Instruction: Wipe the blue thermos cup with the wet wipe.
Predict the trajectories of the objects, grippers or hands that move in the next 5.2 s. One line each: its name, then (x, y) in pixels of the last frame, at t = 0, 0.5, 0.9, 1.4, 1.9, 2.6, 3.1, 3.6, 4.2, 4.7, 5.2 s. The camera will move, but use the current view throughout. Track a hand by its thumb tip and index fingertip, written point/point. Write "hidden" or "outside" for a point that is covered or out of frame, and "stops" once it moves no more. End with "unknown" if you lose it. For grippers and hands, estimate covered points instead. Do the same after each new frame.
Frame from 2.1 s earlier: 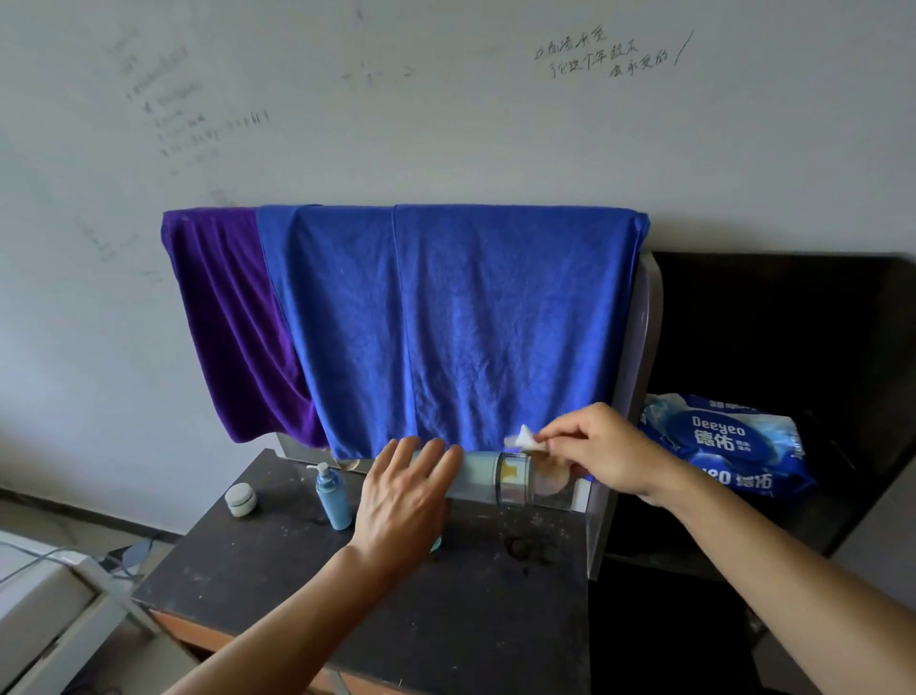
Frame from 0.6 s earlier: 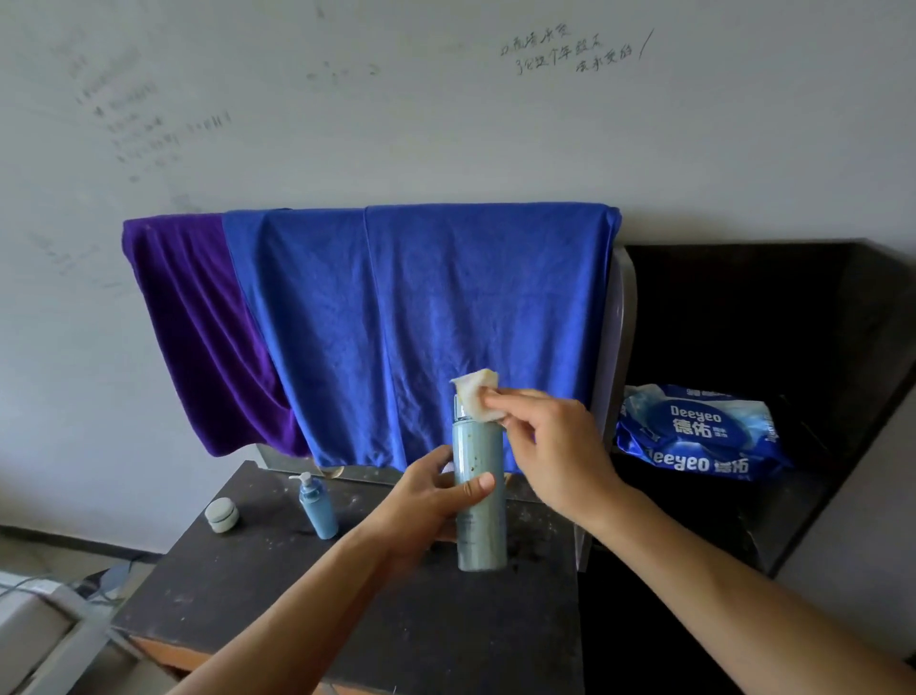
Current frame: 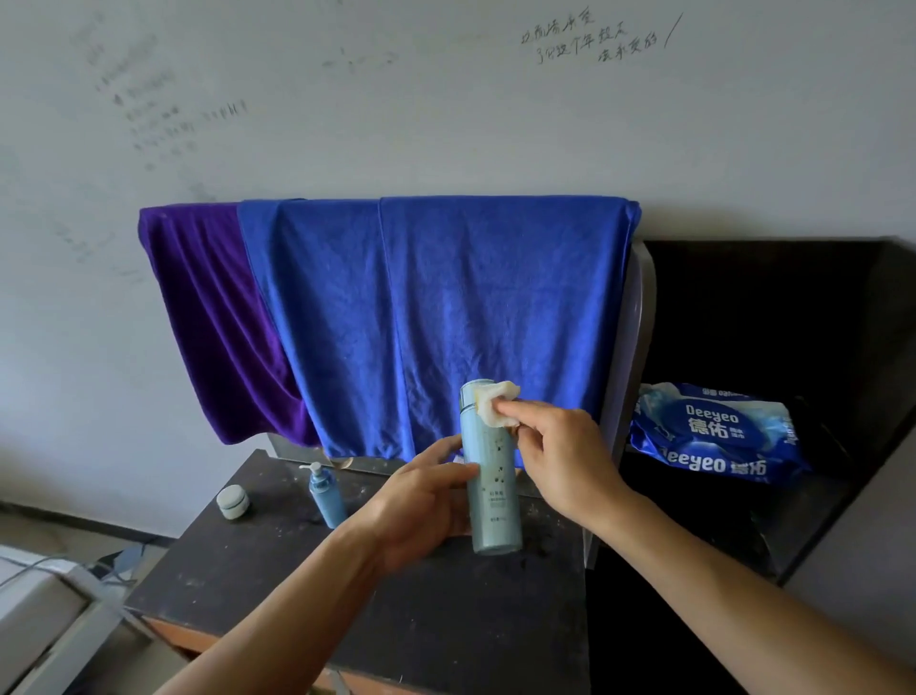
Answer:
light blue thermos cup: (490, 467) (490, 471) (467, 453) (465, 447) (472, 481) (465, 469) (433, 463) (463, 486) (420, 462) (455, 484) (423, 458)
white wet wipe: (497, 403) (475, 393) (505, 396) (486, 433) (478, 405) (471, 420) (501, 456) (453, 460) (466, 531) (442, 435) (432, 491)
left hand: (479, 475)/(499, 450) (481, 460)/(504, 453) (465, 447)/(483, 431) (465, 443)/(477, 435) (481, 466)/(485, 462) (463, 469)/(472, 441) (442, 455)/(450, 455) (458, 503)/(474, 479) (431, 475)/(440, 458) (460, 480)/(478, 476) (422, 444)/(439, 456)
right hand: (529, 422)/(497, 396) (480, 402)/(468, 403) (523, 410)/(512, 389) (514, 434)/(490, 411) (506, 408)/(486, 394) (487, 422)/(469, 414) (517, 463)/(498, 439) (475, 456)/(442, 455) (490, 520)/(462, 510) (469, 432)/(433, 421) (464, 492)/(426, 481)

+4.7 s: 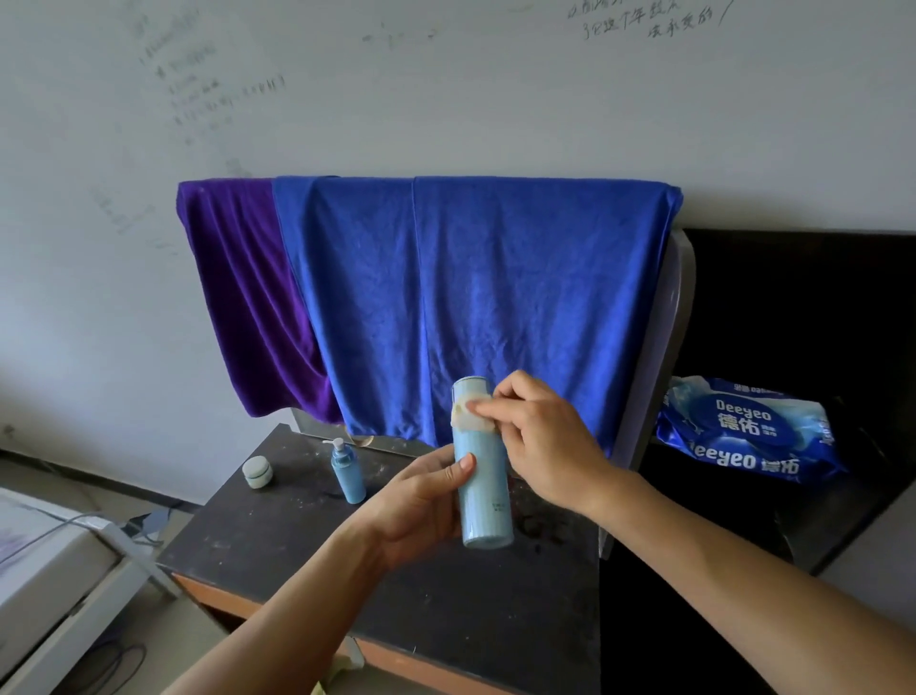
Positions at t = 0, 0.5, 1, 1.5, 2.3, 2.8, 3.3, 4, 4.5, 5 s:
light blue thermos cup: (481, 463) (449, 437) (475, 461) (458, 472) (428, 462) (464, 475) (445, 459) (430, 447) (444, 478) (431, 480)
white wet wipe: (471, 414) (459, 468) (477, 436) (475, 423) (482, 532) (460, 410) (456, 435) (504, 483) (529, 475) (453, 469)
left hand: (487, 459)/(503, 457) (450, 422)/(464, 436) (467, 444)/(499, 448) (462, 467)/(474, 447) (443, 447)/(454, 455) (462, 473)/(477, 458) (460, 453)/(464, 441) (465, 452)/(447, 445) (437, 505)/(441, 452) (446, 497)/(433, 463)
right hand: (498, 413)/(462, 400) (491, 471)/(453, 458) (503, 446)/(471, 420) (505, 423)/(473, 405) (506, 508)/(464, 489) (494, 407)/(451, 387) (476, 443)/(441, 420) (456, 507)/(468, 455) (484, 498)/(485, 455) (466, 486)/(437, 468)

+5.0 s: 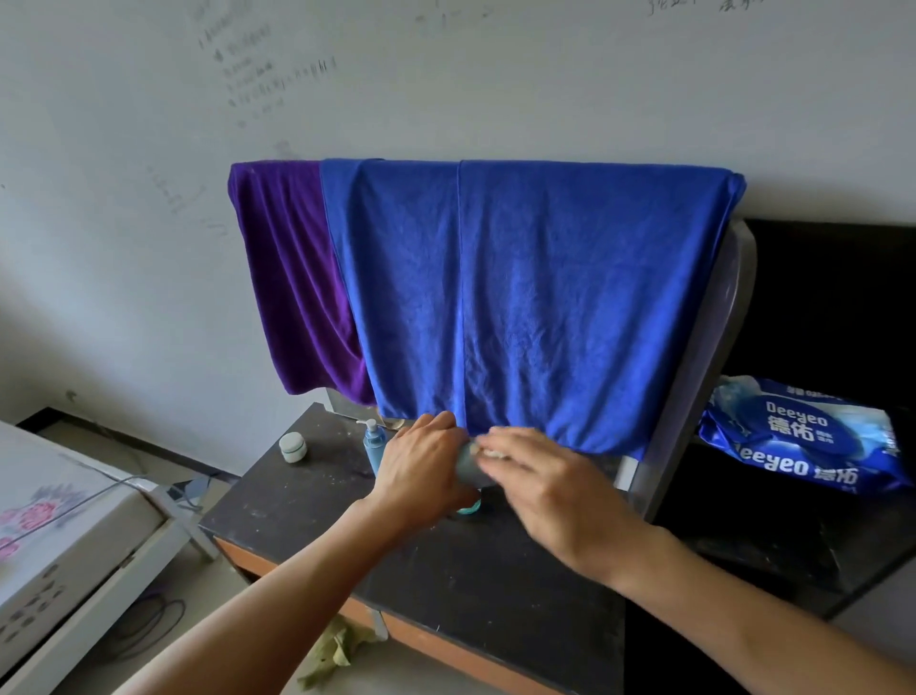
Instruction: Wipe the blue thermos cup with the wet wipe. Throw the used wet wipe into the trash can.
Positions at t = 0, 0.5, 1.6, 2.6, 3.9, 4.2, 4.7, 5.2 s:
light blue thermos cup: (469, 463) (474, 453) (477, 469) (561, 469) (518, 509) hidden hidden hidden
white wet wipe: (490, 454) (518, 422) (528, 506) (607, 563) outside outside (73, 643) (109, 514)
left hand: (479, 482)/(468, 448) (495, 492)/(474, 457) (474, 489)/(481, 422) (564, 509)/(546, 482) outside outside outside (17, 547)/(17, 547)
right hand: (502, 471)/(474, 452) (533, 440)/(509, 413) (508, 511)/(509, 498) (605, 562)/(595, 563) outside/(324, 693) outside (78, 628)/(76, 632) (111, 506)/(113, 505)

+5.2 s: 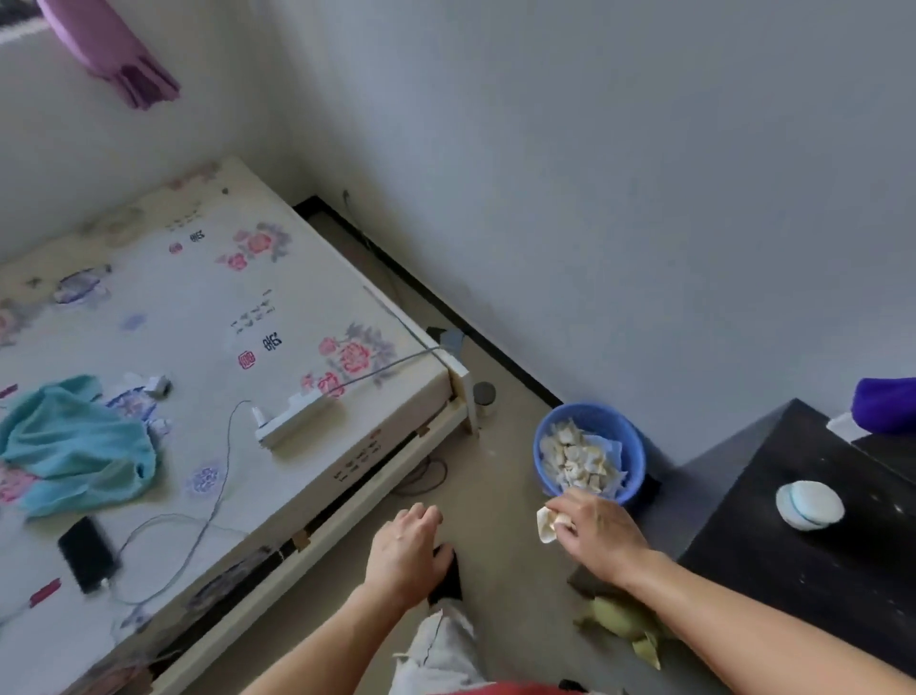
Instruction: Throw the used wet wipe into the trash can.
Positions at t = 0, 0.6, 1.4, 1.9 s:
white wet wipe: (548, 524) (587, 442) (595, 450) (603, 454)
left hand: (453, 539)/(440, 522) (525, 414)/(522, 404) (534, 444)/(529, 436) (530, 451)/(528, 445)
right hand: (557, 519)/(545, 504) (591, 441)/(588, 431) (592, 457)/(601, 453) (583, 453)/(587, 463)

